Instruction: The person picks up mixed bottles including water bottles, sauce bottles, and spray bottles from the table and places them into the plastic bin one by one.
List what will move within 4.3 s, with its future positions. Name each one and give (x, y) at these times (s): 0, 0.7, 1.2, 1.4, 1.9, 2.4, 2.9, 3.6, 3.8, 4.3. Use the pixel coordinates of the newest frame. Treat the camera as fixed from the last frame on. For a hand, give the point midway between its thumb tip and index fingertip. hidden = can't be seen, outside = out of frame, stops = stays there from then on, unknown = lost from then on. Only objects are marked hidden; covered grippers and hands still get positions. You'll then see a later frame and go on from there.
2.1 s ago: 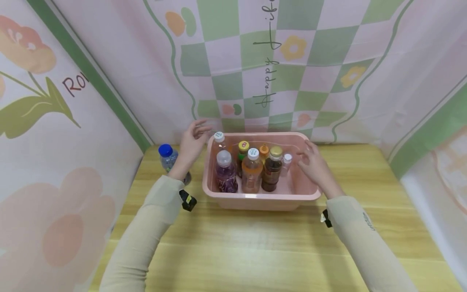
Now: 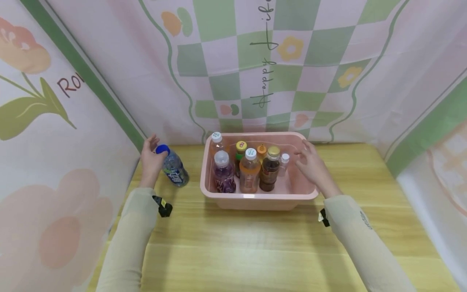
blue-capped drink bottle: (174, 167) (173, 167) (171, 167) (170, 162) (171, 145) (176, 132) (193, 124) (233, 133) (245, 138) (269, 153)
left hand: (170, 143) (171, 145) (166, 143) (163, 138) (162, 114) (168, 94) (187, 81) (240, 87) (256, 94) (285, 114)

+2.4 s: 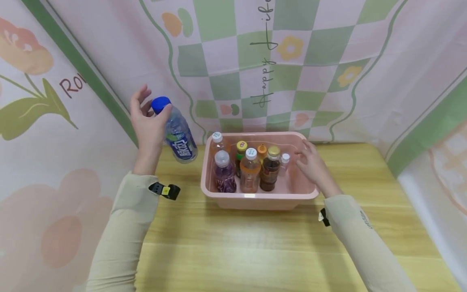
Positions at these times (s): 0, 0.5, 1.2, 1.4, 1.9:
blue-capped drink bottle: (177, 131) (193, 124) (232, 133) (244, 137) (268, 153)
left hand: (168, 94) (187, 81) (240, 87) (255, 94) (285, 114)

